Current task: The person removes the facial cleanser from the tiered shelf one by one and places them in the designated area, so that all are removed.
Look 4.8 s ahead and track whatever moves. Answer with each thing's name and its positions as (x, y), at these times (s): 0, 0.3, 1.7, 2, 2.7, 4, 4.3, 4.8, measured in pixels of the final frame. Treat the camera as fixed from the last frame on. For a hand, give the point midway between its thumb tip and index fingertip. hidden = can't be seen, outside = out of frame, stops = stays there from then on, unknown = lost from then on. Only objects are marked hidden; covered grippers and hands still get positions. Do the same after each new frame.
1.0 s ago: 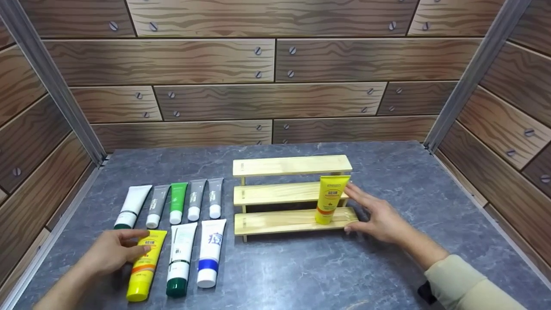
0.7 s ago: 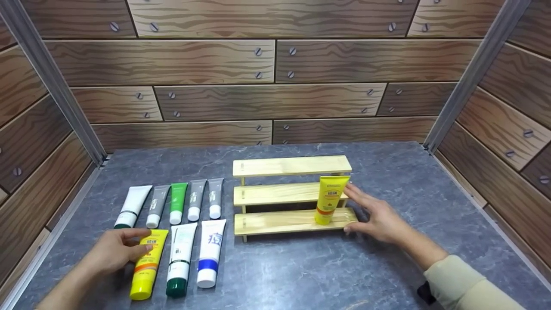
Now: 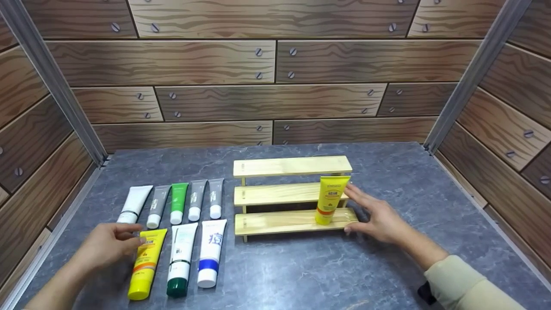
yellow cleanser tube with orange stripe: (330, 200) (330, 200) (330, 200) (330, 199) (329, 196) (266, 199) (242, 195) (203, 190)
left hand: (158, 236) (181, 217) (335, 194) (344, 195) (340, 190) (275, 188) (250, 183) (213, 177)

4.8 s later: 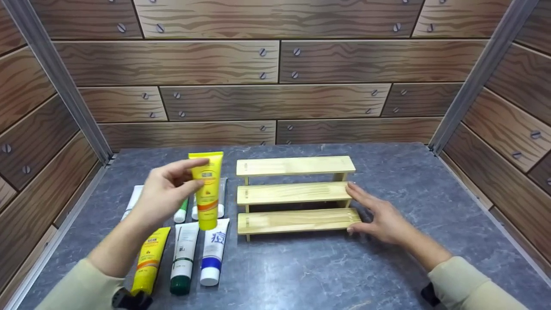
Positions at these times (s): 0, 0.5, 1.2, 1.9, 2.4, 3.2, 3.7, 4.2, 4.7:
yellow cleanser tube with orange stripe: (207, 189) (180, 199) (137, 229) (117, 258) (113, 267) (109, 272) stops
left hand: (216, 176) (190, 181) (157, 207) (140, 234) (137, 246) (132, 250) stops

